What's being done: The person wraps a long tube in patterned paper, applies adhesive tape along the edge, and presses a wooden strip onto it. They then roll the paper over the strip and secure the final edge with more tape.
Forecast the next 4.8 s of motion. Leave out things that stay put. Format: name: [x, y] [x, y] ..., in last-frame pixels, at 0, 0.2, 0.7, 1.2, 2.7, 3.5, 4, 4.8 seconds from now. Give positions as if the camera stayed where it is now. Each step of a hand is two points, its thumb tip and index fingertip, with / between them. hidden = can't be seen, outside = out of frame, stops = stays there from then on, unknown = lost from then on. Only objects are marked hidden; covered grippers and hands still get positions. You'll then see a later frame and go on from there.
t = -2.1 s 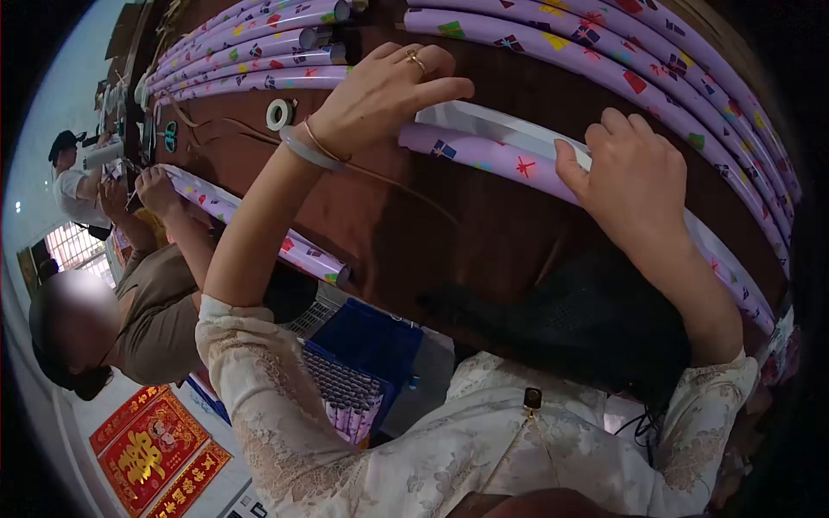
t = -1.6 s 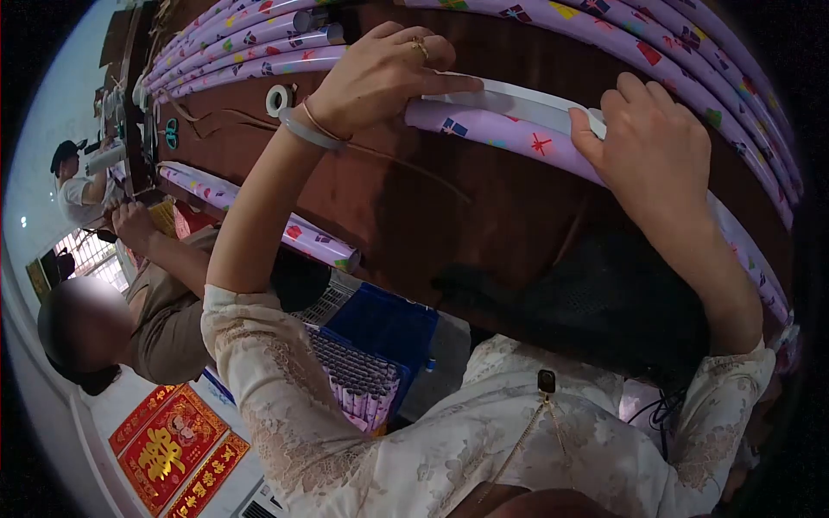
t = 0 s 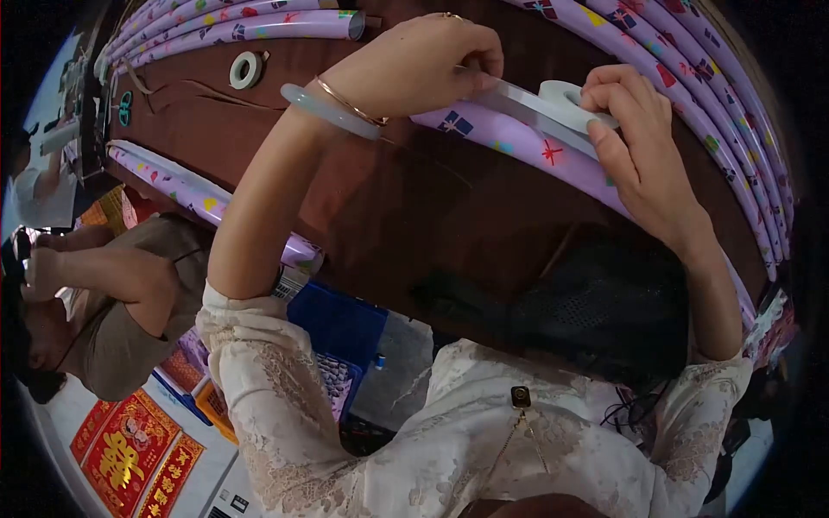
long tube in purple patterned paper: [589, 175] [593, 175] [573, 181] [574, 174] [588, 193] [594, 181] [602, 172] [621, 176]
white tape roll: [574, 104] [567, 100] [552, 109] [537, 118] hidden hidden [562, 126] hidden
right hand: [602, 132]/[598, 114] [591, 127]/[592, 108] [535, 107]/[568, 109] [524, 84]/[538, 99] [505, 114]/[520, 90] [508, 94]/[525, 81] [509, 85]/[513, 71] [510, 80]/[504, 65]

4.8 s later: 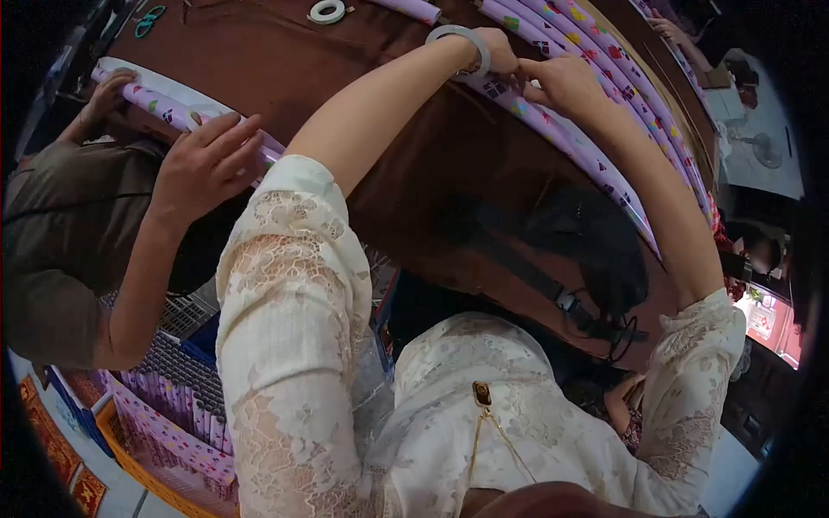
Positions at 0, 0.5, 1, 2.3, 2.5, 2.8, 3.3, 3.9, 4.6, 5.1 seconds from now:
long tube in purple patterned paper: [589, 159] [595, 166] [601, 167] [599, 162] [599, 159] [600, 158] [594, 154] [568, 138] [567, 138] [591, 155]
right hand: [525, 84]/[521, 75] [532, 84]/[534, 78] [535, 88]/[525, 84] [534, 95]/[532, 88] [529, 94]/[531, 89] [523, 86]/[529, 82] [526, 75]/[519, 71] [522, 71]/[511, 66] [516, 75]/[515, 68] [559, 71]/[558, 66]

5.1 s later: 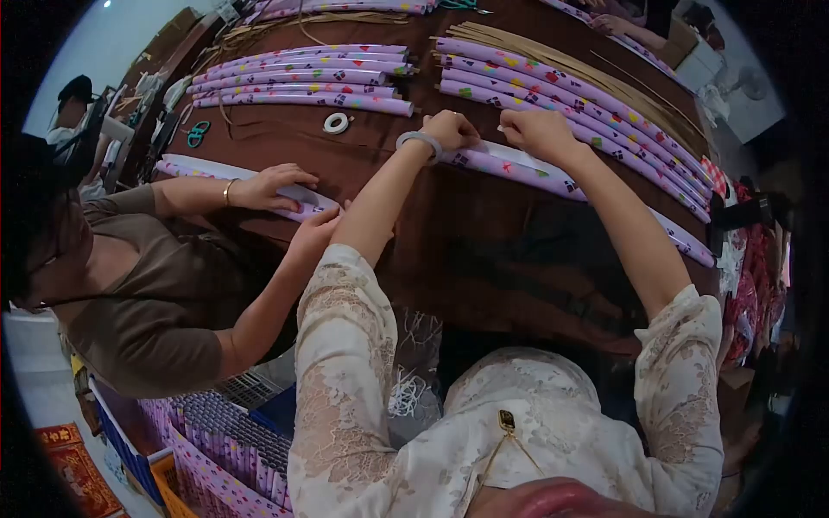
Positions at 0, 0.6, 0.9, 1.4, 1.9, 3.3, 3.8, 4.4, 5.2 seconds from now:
long tube in purple patterned paper: [565, 185] [569, 185] [583, 195] [579, 193] [579, 199] [603, 208] [596, 204] [605, 206] [596, 203]
white tape roll: hidden [699, 226] [716, 297] [719, 312] [704, 309] [714, 316] stops
left hand: [475, 144]/[476, 141] [473, 145]/[467, 141] [473, 148]/[460, 143] [458, 144]/[446, 139] [467, 146]/[454, 140] [482, 154]/[477, 150] [458, 142]/[456, 131] stops
right hand: [508, 130]/[508, 126] [700, 230]/[701, 217] [715, 300]/[723, 287] [714, 308]/[732, 300] [705, 307]/[717, 302] [668, 251]/[671, 235] [668, 252]/[672, 236] [679, 239]/[681, 227] [628, 211]/[617, 200]

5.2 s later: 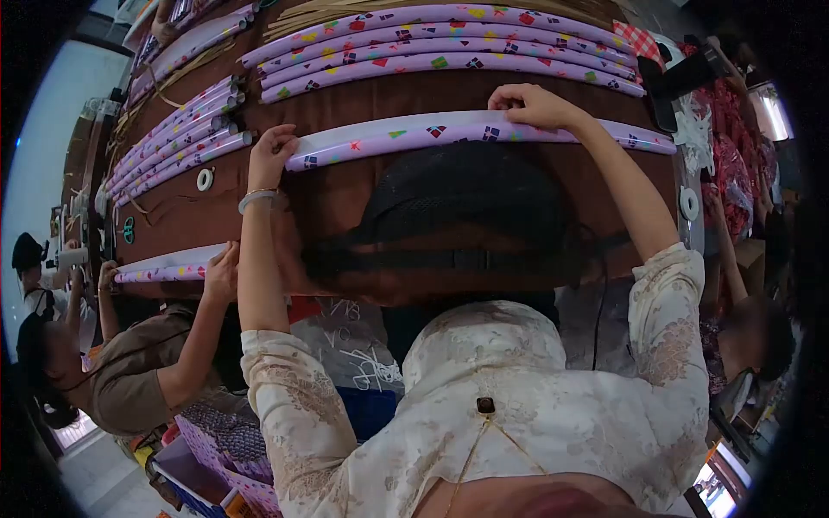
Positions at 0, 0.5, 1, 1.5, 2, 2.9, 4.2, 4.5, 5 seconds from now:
long tube in purple patterned paper: [466, 127] [469, 127] [469, 126] [430, 129] [399, 141] [391, 142] [375, 147] [380, 148] [392, 142]
left hand: [296, 141]/[292, 128] [297, 141]/[293, 127] [297, 140]/[292, 128] [295, 141]/[291, 127] [299, 140]/[294, 125] [304, 171]/[295, 155] stops
right hand: [511, 118]/[495, 111] [514, 118]/[502, 110] [522, 112]/[512, 105] [414, 113]/[405, 103] [329, 133]/[326, 130] [310, 141]/[312, 137] [303, 138]/[308, 131] [307, 135]/[314, 130] [310, 137]/[318, 130]

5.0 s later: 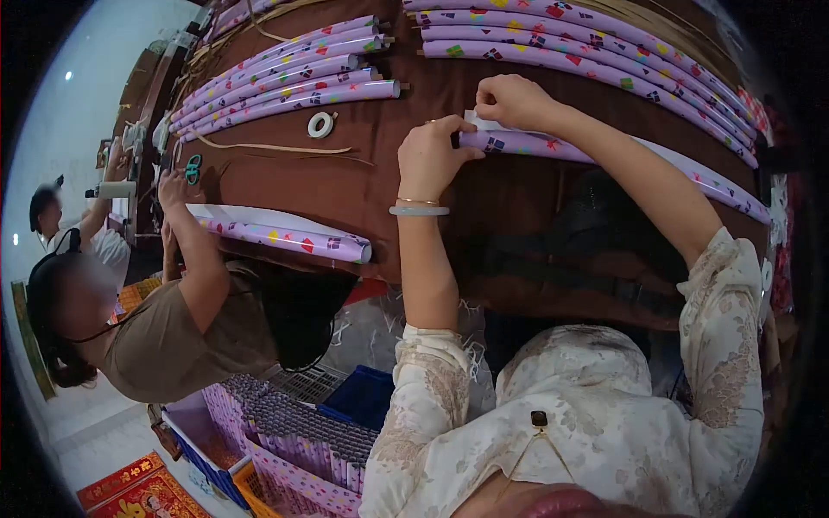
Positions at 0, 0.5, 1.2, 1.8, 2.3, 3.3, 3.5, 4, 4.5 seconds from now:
long tube in purple patterned paper: [580, 150] [615, 153] [628, 155] [634, 151] [624, 152] [678, 173] [656, 164] [634, 146] [636, 153]
white tape backing strip: [479, 122] [638, 102] [787, 301] [782, 218] hidden hidden hidden hidden hidden
left hand: [477, 154]/[464, 127] [478, 157]/[467, 132] [453, 153]/[449, 131] [457, 149]/[452, 134] [442, 144]/[443, 134] [455, 146]/[453, 132] [455, 141]/[456, 123] [455, 130]/[458, 111] [451, 142]/[457, 122]
right hand: [479, 113]/[485, 108] [639, 78]/[634, 86] unknown

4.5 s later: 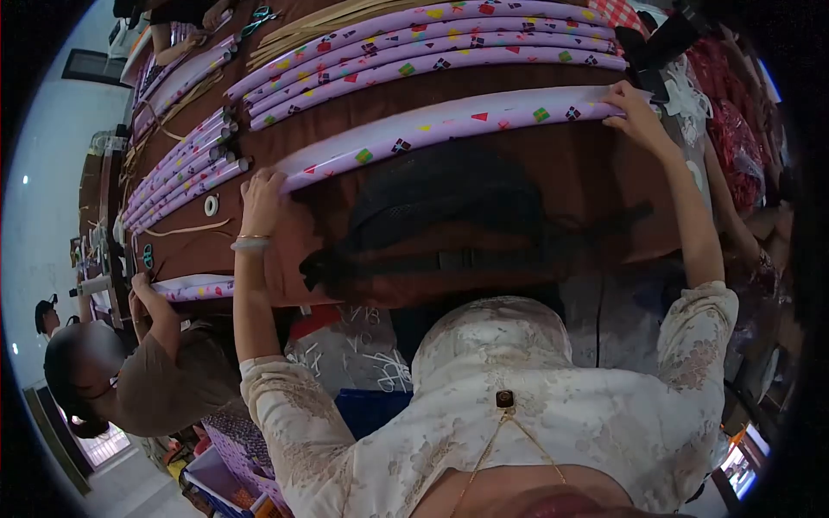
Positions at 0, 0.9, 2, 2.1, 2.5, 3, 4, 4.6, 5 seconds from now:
long tube in purple patterned paper: [447, 124] [446, 125] [456, 118] [458, 115] [463, 112] [460, 121] [432, 129] [421, 143] [421, 143]
left hand: [284, 192]/[283, 174] [337, 176]/[329, 159] [322, 178]/[318, 157] [324, 179]/[320, 157] [319, 178]/[313, 161] [318, 180]/[313, 164] [320, 187]/[310, 169] [323, 249]/[307, 234] [329, 249]/[316, 235]
right hand: [609, 122]/[605, 99] [611, 120]/[600, 96] [597, 115]/[594, 92] [596, 114]/[594, 91] [597, 110]/[599, 92] [601, 117]/[608, 96] [612, 121]/[615, 102] [508, 15]/[509, 8] [353, 20]/[369, 19]

